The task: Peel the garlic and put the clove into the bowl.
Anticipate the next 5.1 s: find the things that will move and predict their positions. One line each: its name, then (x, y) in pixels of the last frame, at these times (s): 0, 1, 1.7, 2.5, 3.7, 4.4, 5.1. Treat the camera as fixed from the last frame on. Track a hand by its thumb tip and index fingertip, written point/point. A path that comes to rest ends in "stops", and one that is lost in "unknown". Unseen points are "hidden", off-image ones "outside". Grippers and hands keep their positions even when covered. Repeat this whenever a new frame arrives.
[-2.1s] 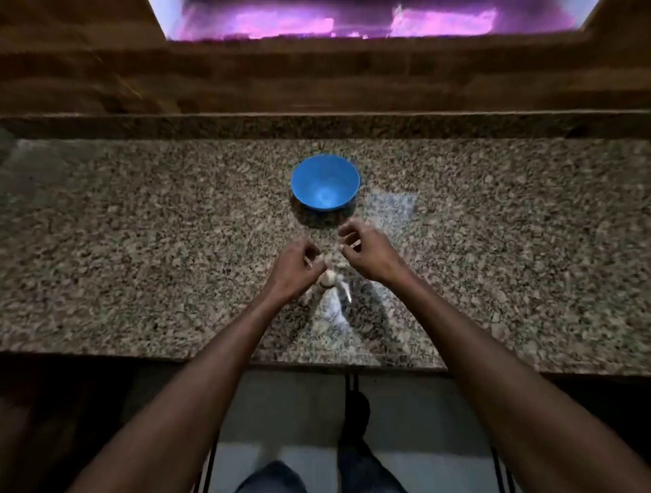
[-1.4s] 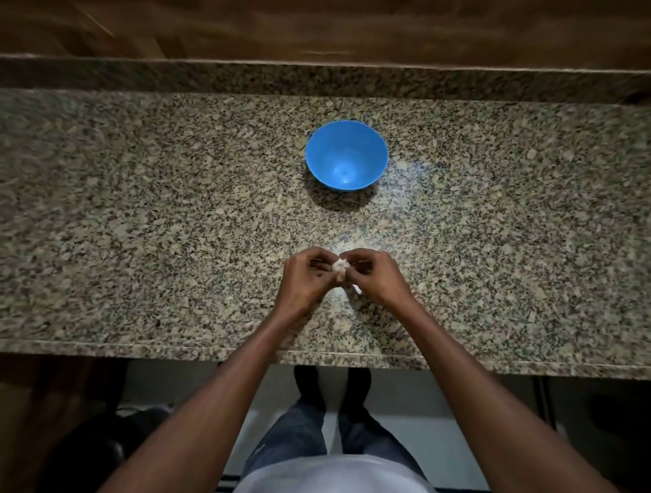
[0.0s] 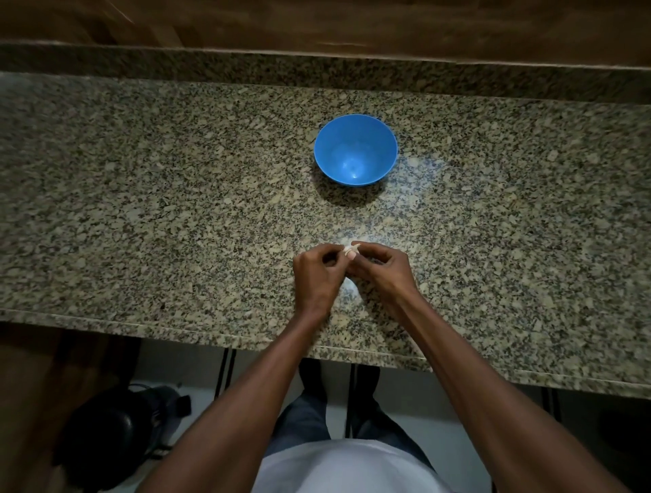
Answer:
garlic bulb: (351, 251) (358, 240) stops
garlic clove: hidden (342, 258) (349, 259) hidden (355, 260) (354, 259) (350, 258)
left hand: (347, 253)/(342, 246) (339, 263)/(337, 257) (348, 260)/(345, 252) (325, 263)/(325, 256) (343, 258)/(350, 259) (346, 260)/(352, 265) (347, 257)/(347, 259)
right hand: (348, 256)/(352, 249) (345, 260)/(344, 258) (350, 262)/(352, 260) (367, 276)/(368, 273) (361, 261)/(362, 259) (361, 260)/(358, 252) (351, 262)/(351, 252)

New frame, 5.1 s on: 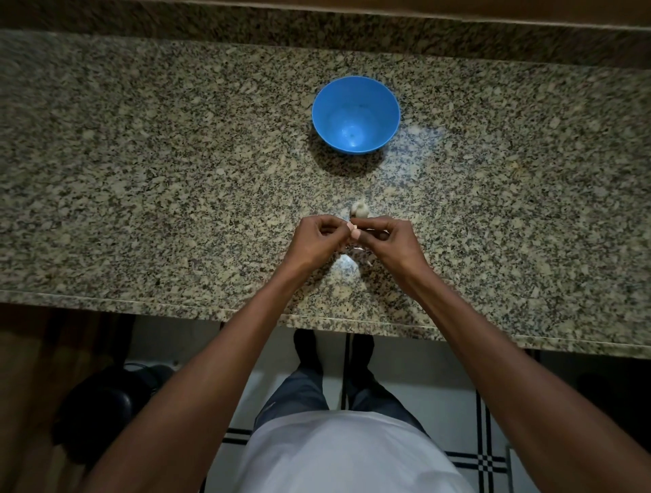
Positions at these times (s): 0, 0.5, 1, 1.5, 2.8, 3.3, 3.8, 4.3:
garlic clove: (352, 229) (354, 230) (357, 236) (355, 231) (365, 239) (363, 233) (356, 236) (358, 231)
left hand: (349, 227)/(349, 229) (347, 227)/(345, 230) (347, 234)/(350, 231) (348, 233)/(349, 232) (330, 220)/(330, 225) (352, 239)/(345, 238) (347, 239)/(350, 230) (356, 233)/(352, 231)
right hand: (353, 233)/(353, 222) (359, 232)/(360, 228) (364, 237)/(365, 235) (364, 233)/(364, 231) (370, 237)/(369, 243) (369, 232)/(363, 240) (361, 234)/(357, 242) (361, 231)/(361, 232)

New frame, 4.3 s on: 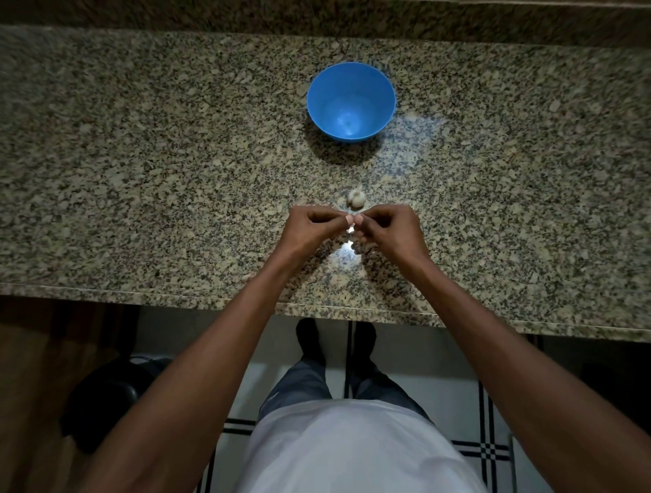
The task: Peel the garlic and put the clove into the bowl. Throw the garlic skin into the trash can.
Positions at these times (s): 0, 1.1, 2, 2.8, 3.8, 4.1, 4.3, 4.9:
bits of garlic skin: hidden (304, 214) (299, 214) (216, 244) outside outside outside hidden
left hand: (352, 221)/(349, 219) (303, 214)/(298, 208) (299, 213)/(294, 207) (215, 244)/(214, 241) outside outside outside (101, 423)/(107, 436)
right hand: (357, 219)/(357, 220) (352, 189)/(354, 192) (351, 180)/(343, 190) (240, 244)/(241, 247) outside outside (4, 468)/(5, 469) (99, 411)/(100, 412)

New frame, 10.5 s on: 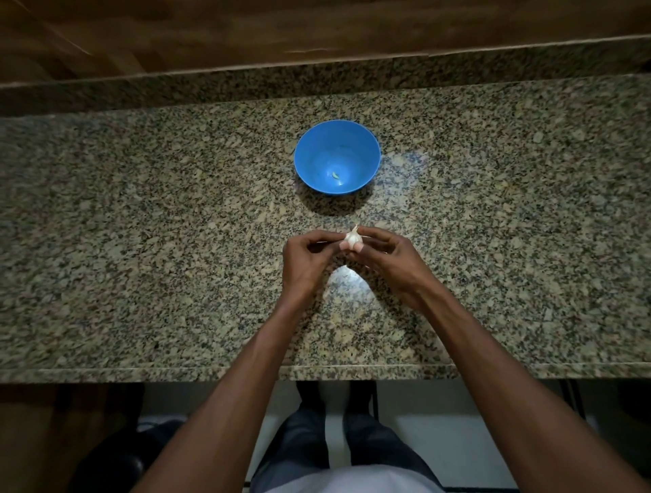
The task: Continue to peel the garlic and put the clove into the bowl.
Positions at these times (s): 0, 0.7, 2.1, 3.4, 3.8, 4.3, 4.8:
garlic bulb: (353, 240) (351, 252) (346, 233) (337, 234) stops
garlic clove: hidden hidden (329, 247) hidden hidden (359, 259) (359, 263)
left hand: (347, 244)/(341, 236) (331, 250)/(338, 246) (330, 249)/(328, 244) (338, 278)/(316, 248) (336, 278)/(315, 247) (360, 269)/(354, 250) (359, 266)/(355, 262)
right hand: (355, 247)/(354, 231) (347, 256)/(352, 244) (359, 234)/(359, 224) (367, 263)/(369, 266) (367, 267)/(370, 271) (364, 266)/(363, 256) (364, 260)/(363, 259)

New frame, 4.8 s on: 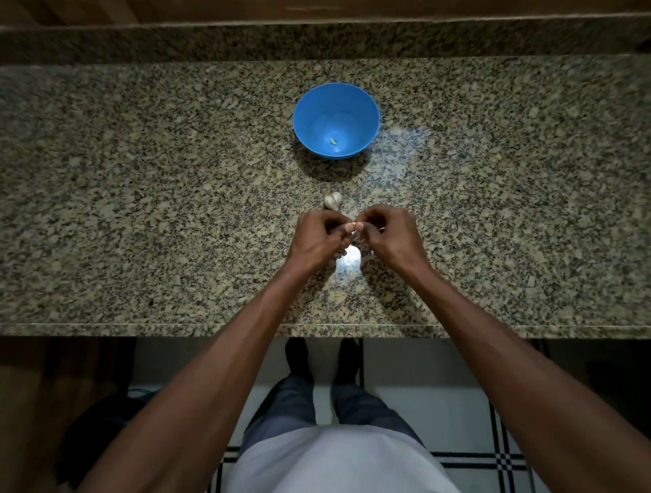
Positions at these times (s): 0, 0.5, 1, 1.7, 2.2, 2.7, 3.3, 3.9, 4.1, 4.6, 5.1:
garlic clove: (355, 226) (358, 225) (357, 218) (356, 218) (355, 216) (358, 214) (356, 212) (348, 215) (350, 218) (358, 209) (358, 216)
left hand: (355, 228)/(351, 225) (350, 225)/(351, 225) (352, 224)/(357, 229) (352, 224)/(350, 210) (354, 216)/(349, 216) (355, 213)/(352, 213) (352, 210)/(351, 210) (346, 213)/(344, 214) (343, 219)/(346, 216) (335, 211)/(338, 207) (335, 217)/(338, 213)
right hand: (360, 223)/(359, 222) (365, 225)/(363, 225) (368, 217)/(364, 215) (363, 215)/(364, 214) (361, 214)/(359, 209) (364, 213)/(362, 211) (356, 218)/(360, 214) (353, 219)/(356, 216) (358, 222)/(358, 217) (365, 210)/(365, 206) (363, 218)/(362, 214)

